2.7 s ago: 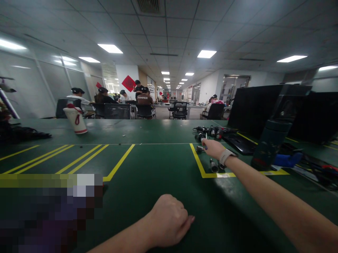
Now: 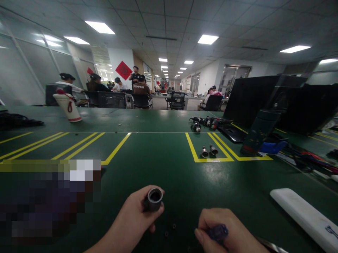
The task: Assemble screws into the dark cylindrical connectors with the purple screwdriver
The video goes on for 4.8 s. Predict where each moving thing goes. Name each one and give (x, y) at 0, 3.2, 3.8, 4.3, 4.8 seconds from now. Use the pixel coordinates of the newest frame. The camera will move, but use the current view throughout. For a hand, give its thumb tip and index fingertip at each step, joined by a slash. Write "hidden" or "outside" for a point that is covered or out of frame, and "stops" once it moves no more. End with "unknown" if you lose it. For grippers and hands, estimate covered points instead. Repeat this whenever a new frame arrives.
dark cylindrical connector: (154, 199) (169, 225) (169, 227) (164, 216) (164, 212)
purple screwdriver: (215, 233) hidden hidden (214, 225) (210, 232)
left hand: (164, 207)/(165, 197) (172, 222)/(178, 208) (171, 224)/(177, 208) (166, 214)/(173, 200) (165, 220)/(171, 200)

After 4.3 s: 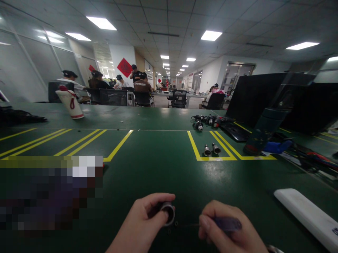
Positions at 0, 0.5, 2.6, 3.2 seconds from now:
dark cylindrical connector: (167, 214) (168, 210) (166, 205) (166, 205)
purple screwdriver: (219, 224) (214, 231) hidden (216, 236)
left hand: (170, 212)/(176, 198) (168, 218)/(174, 198) (171, 206)/(170, 194) (171, 206)/(170, 194)
right hand: (203, 218)/(203, 236) (197, 226)/(202, 243) unknown

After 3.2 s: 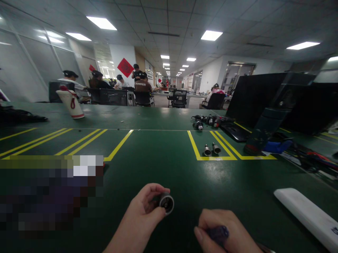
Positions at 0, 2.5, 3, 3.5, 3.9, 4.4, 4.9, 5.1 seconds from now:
dark cylindrical connector: (166, 204) (175, 213) (172, 217) (178, 213) (215, 171) hidden hidden hidden
dark cylindrical connector: (207, 150) (207, 150) (207, 150) (207, 150) (207, 150) (210, 150) (185, 193) (171, 209)
purple screwdriver: (215, 234) hidden hidden (211, 223) (223, 183) (234, 155) (230, 156) (217, 161)
left hand: (171, 205)/(170, 193) (175, 216)/(179, 197) (170, 211)/(182, 204) (177, 215)/(182, 198) (201, 171)/(196, 162) (215, 152)/(214, 146) (185, 205)/(194, 196) (170, 222)/(178, 213)

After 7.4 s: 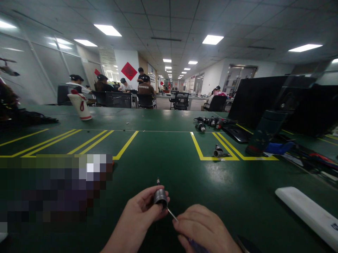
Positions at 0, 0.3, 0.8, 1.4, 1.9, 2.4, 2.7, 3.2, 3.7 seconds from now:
dark cylindrical connector: (161, 197) (161, 199) (159, 197) (158, 197) (158, 200) (150, 200) (151, 202) (153, 196) (159, 201)
purple screwdriver: (186, 233) (183, 233) (183, 238) (187, 234) (183, 241) (189, 243) (187, 241) (201, 229) (186, 236)
left hand: (167, 201)/(166, 188) (168, 200)/(167, 188) (166, 200)/(163, 185) (166, 199)/(165, 187) (164, 201)/(165, 188) (157, 199)/(157, 188) (157, 201)/(158, 191) (158, 200)/(157, 186) (167, 206)/(163, 192)
right hand: (183, 233)/(172, 230) (183, 234)/(172, 234) (181, 247)/(172, 246) (183, 238)/(170, 235) (180, 241)/(169, 246) (176, 243)/(169, 251) (175, 242)/(167, 252) (187, 228)/(174, 228) (181, 232)/(168, 228)

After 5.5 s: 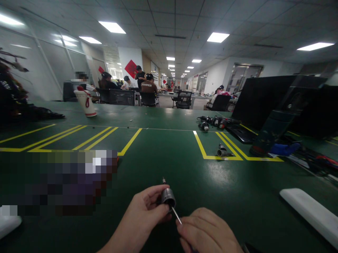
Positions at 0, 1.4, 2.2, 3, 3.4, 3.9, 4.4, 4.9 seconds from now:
dark cylindrical connector: (168, 197) (162, 192) (162, 190) (164, 190) (165, 191) (166, 191) (168, 195) (168, 194)
purple screwdriver: (184, 228) hidden (198, 211) (197, 222) (203, 223) (204, 202) (203, 220) (186, 222)
left hand: (174, 205)/(172, 188) (167, 194)/(165, 183) (164, 191)/(161, 180) (168, 191)/(165, 180) (168, 193)/(165, 181) (169, 194)/(166, 181) (171, 197)/(170, 183) (172, 194)/(168, 186)

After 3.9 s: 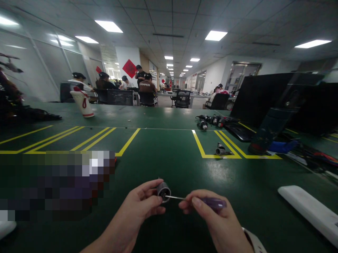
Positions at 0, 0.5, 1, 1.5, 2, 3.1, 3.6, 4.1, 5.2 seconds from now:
dark cylindrical connector: (164, 192) (166, 196) (166, 195) (166, 196) (167, 199) (166, 200) (170, 169) (171, 141) (172, 146)
purple screwdriver: (202, 202) (200, 221) (183, 223) (181, 219) (181, 221) (180, 223) (203, 193) (197, 144) (191, 151)
left hand: (166, 194)/(164, 181) (169, 198)/(168, 183) (169, 194)/(166, 186) (169, 198)/(167, 185) (169, 197)/(170, 187) (170, 197)/(171, 192) (173, 170)/(171, 161) (179, 145)/(176, 138) (178, 146)/(175, 148)
right hand: (192, 200)/(186, 202) (189, 218)/(178, 217) (185, 226)/(173, 228) (183, 226)/(173, 228) (184, 229)/(171, 231) (183, 229)/(173, 234) (198, 190)/(188, 187) (188, 141)/(188, 143) (183, 150)/(182, 152)

